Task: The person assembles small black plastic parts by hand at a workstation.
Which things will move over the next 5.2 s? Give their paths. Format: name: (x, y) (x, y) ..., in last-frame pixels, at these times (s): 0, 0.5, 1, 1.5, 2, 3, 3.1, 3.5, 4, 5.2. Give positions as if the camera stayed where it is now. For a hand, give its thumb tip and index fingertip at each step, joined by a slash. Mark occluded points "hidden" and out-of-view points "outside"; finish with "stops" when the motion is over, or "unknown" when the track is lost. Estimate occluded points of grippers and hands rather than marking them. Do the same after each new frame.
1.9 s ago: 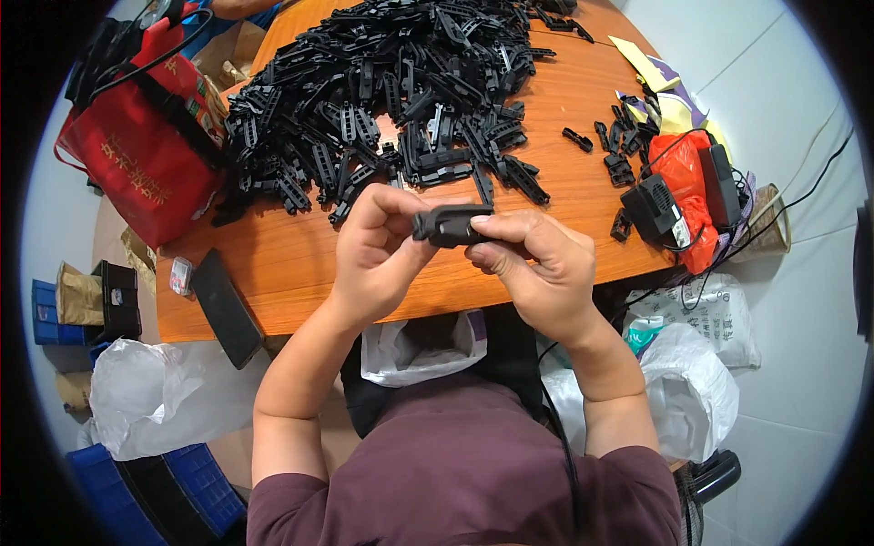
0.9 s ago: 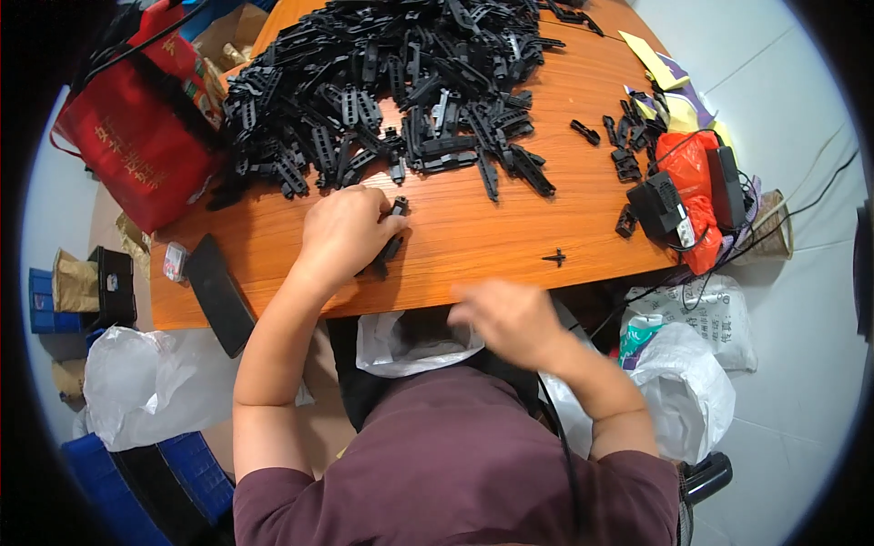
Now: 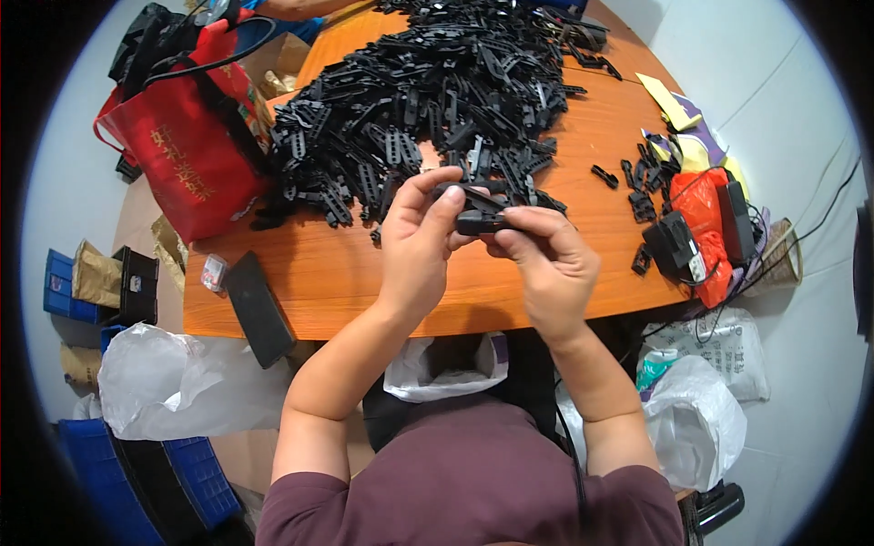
long black plastic lever: (468, 198) (486, 236) (459, 347) hidden hidden hidden hidden hidden hidden hidden
short black plastic clip: (481, 222) (505, 249) (467, 356) hidden hidden hidden hidden hidden hidden hidden
long black plastic lever: (400, 212) (400, 212) (400, 212) (398, 203) (461, 211) (489, 281) (483, 302) hidden hidden hidden
short black plastic clip: (605, 176) (605, 176) (605, 176) (601, 174) (479, 245) (491, 295) (489, 313) hidden hidden hidden
long black plastic lever: (482, 205) (482, 205) (482, 205) (482, 205) (482, 205) (482, 205) (482, 205) (483, 203) (471, 224) (459, 196)
left hand: (450, 191)/(457, 172) (498, 263)/(486, 218) (385, 184)/(386, 165) (392, 225)/(381, 213) (459, 230)/(449, 210) (477, 304)/(489, 263) (474, 313)/(490, 253) (467, 215)/(459, 204) (455, 234)/(460, 209) (444, 213)/(454, 195)
right hand: (501, 235)/(505, 212) (506, 255)/(522, 228) (481, 361)/(482, 336) (600, 168)/(610, 167) (522, 243)/(513, 227) (503, 298)/(508, 266) (506, 322)/(509, 296) (527, 262)/(526, 253) (601, 161)/(629, 157) (579, 170)/(575, 154)

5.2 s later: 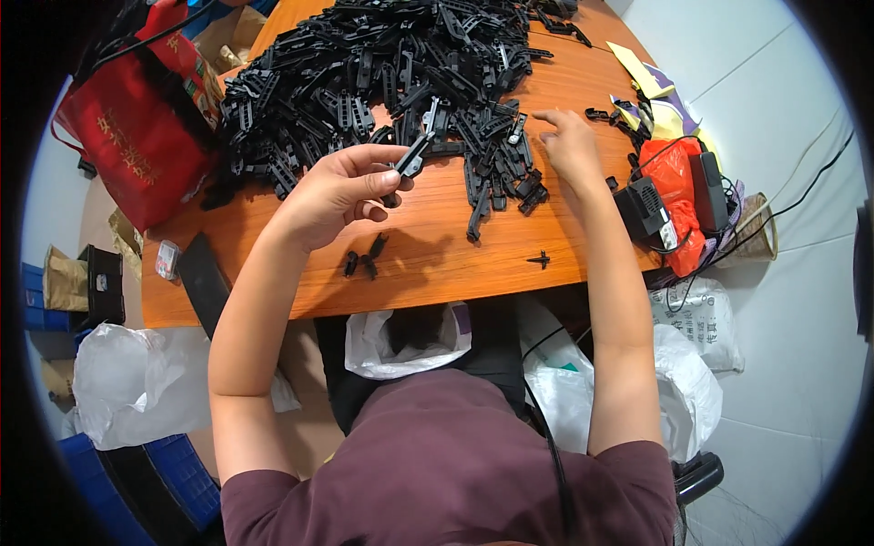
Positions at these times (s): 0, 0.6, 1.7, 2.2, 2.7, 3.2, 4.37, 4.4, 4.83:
long black plastic lever: (412, 157) (449, 163) hidden hidden hidden hidden hidden hidden hidden
long black plastic lever: (478, 218) (478, 218) (479, 227) (447, 189) (466, 211) (463, 235) hidden hidden hidden
short black plastic clip: hidden hidden hidden (509, 224) (457, 232) (475, 245) hidden hidden hidden
long black plastic lever: hidden hidden hidden hidden (451, 177) (451, 177) (441, 199) (442, 198) (446, 206)
left hand: (397, 175)/(408, 157) (431, 178)/(447, 165) (481, 222)/(470, 201) (437, 189)/(433, 192) (451, 214)/(465, 198) (452, 261)/(459, 220) (431, 215)/(452, 174) (432, 221)/(455, 179) (450, 248)/(445, 178)
right hand: (544, 133)/(540, 116) (468, 194)/(452, 168) (456, 302)/(451, 291) (515, 201)/(519, 180) (480, 237)/(483, 225) (483, 257)/(480, 221) (463, 233)/(475, 217) (463, 233)/(476, 218) (466, 241)/(475, 225)

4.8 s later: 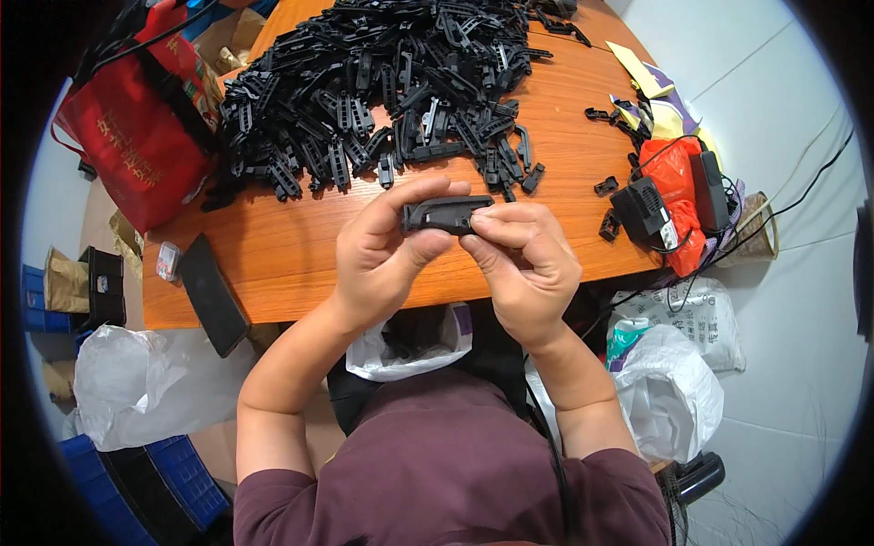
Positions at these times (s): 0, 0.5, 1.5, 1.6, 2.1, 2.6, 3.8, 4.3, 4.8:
long black plastic lever: (444, 206) (433, 221) hidden hidden hidden hidden hidden hidden hidden
long black plastic lever: (437, 152) (437, 152) (432, 156) (437, 159) (455, 201) (454, 217) hidden hidden hidden
short black plastic clip: hidden hidden (482, 180) (474, 178) (462, 215) (480, 230) hidden hidden hidden
long black plastic lever: hidden hidden hidden hidden hidden hidden (431, 138) (457, 174) (451, 199)
short black plastic clip: hidden hidden hidden hidden hidden hidden (469, 179) (461, 194) (474, 212)
left hand: (448, 249)/(442, 179) (449, 250)/(447, 199) (434, 160)/(434, 133) (438, 156)/(440, 136) (466, 236)/(474, 175) (471, 245)/(472, 179) (441, 132)/(434, 116) (400, 189)/(450, 151) (470, 235)/(457, 181)
right hand: (464, 241)/(473, 226) (455, 243)/(473, 207) (492, 200)/(501, 196) (480, 206)/(489, 196) (471, 228)/(481, 205) (477, 238)/(497, 214) (484, 195)/(469, 158) (471, 211)/(481, 181) (473, 213)/(491, 182)

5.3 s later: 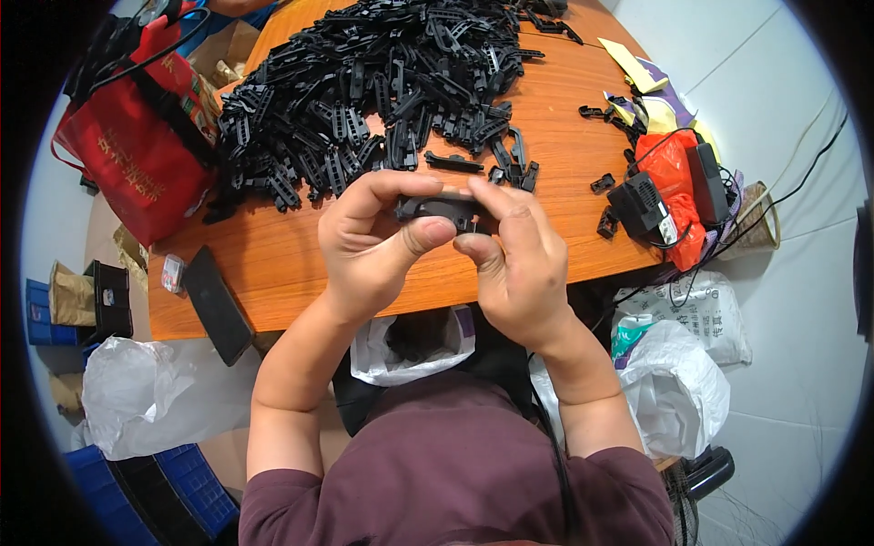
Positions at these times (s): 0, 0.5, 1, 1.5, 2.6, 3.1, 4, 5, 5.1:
long black plastic lever: (437, 207) (441, 256) hidden hidden hidden hidden hidden hidden hidden
short black plastic clip: (462, 222) (445, 270) hidden hidden hidden hidden hidden hidden hidden
long black plastic lever: (453, 162) (453, 162) (459, 173) (466, 181) (425, 330) hidden hidden hidden hidden
short black plastic clip: hidden (489, 183) (494, 176) (464, 201) hidden hidden hidden hidden hidden
long black plastic lever: hidden hidden hidden hidden hidden hidden (465, 189) (460, 222) (451, 226)
short black plastic clip: hidden (514, 187) (514, 187) (514, 187) (514, 187) (517, 175) (446, 235) (461, 243) (459, 241)
left hand: (447, 241)/(430, 191) (409, 250)/(424, 159) (440, 172)/(450, 167) (455, 180)/(470, 177) (420, 172)/(405, 162) (408, 154)/(395, 150) (452, 207)/(455, 202) (451, 250)/(458, 202) (447, 249)/(451, 207)
right hand: (455, 233)/(479, 185) (452, 284)/(468, 243) (500, 192)/(487, 180) (481, 212)/(484, 194) (441, 331)/(443, 315) (512, 178)/(524, 172) (480, 231)/(479, 216) (478, 238)/(482, 207) (475, 235)/(480, 195)

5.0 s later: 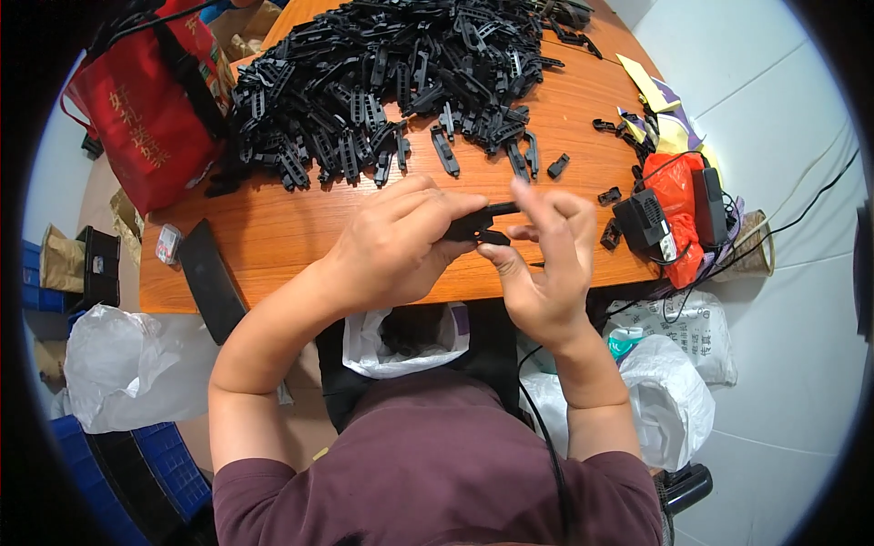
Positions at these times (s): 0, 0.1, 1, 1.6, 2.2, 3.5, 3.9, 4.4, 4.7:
long black plastic lever: (445, 152) (445, 152) (442, 135) (484, 181) (439, 273) hidden hidden hidden hidden
short black plastic clip: (559, 167) (559, 167) (562, 159) (485, 200) (443, 285) hidden hidden hidden hidden
long black plastic lever: hidden hidden hidden hidden hidden (499, 167) (485, 192) hidden hidden
short black plastic clip: (609, 197) (609, 197) (609, 197) (609, 197) hidden (482, 190) (498, 209) hidden hidden
left hand: (463, 246)/(478, 198) (459, 244)/(471, 202) (438, 151)/(425, 139) (471, 216)/(487, 164) (426, 197)/(450, 131) (492, 168)/(494, 171) (477, 218)/(492, 171) (413, 151)/(394, 146) (418, 162)/(406, 155)
right hand: (493, 236)/(503, 206) (489, 233)/(501, 194) (568, 168)/(567, 159) (488, 215)/(503, 192) (445, 306)/(463, 272) (503, 196)/(511, 186) (510, 196)/(530, 170) (438, 312)/(439, 288) (573, 111)/(583, 104)

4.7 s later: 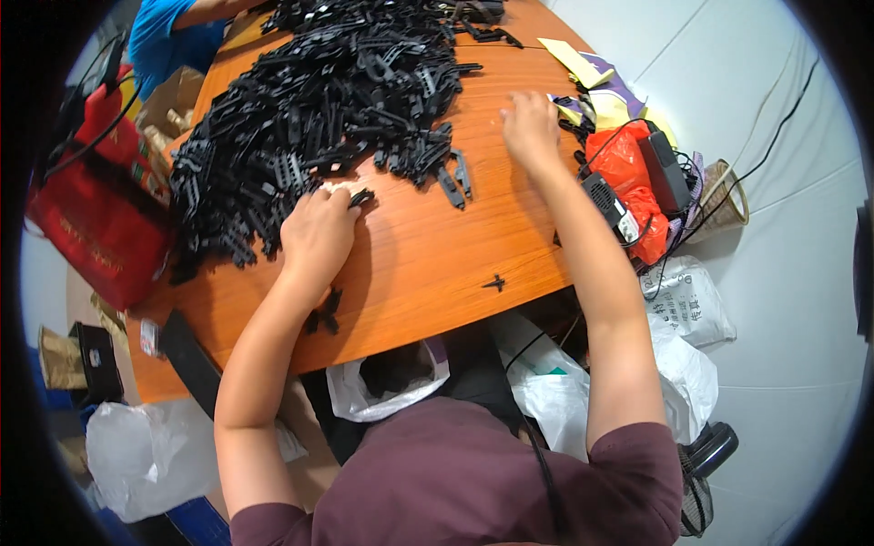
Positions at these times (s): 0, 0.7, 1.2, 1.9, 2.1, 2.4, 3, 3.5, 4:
long black plastic lever: (359, 198) (365, 194) (369, 197) (364, 201) (369, 205) (365, 203) (363, 212) (378, 205) (372, 200)
short black plastic clip: hidden hidden (486, 254) (363, 325) stops
left hand: (354, 209)/(341, 205) (357, 206)/(346, 201) (358, 209)/(348, 203) (352, 215)/(344, 208) (356, 219)/(347, 212) (353, 218)/(342, 214) (352, 233)/(342, 226) (366, 224)/(356, 221) (361, 213)/(349, 209)
right hand: (500, 113)/(511, 103) (483, 111)/(508, 100) (531, 91)/(562, 87) (549, 72)/(551, 72) (579, 96)/(583, 90) (529, 77)/(536, 80) (457, 24)/(484, 22) (456, 26)/(463, 27) (435, 71)/(440, 70)

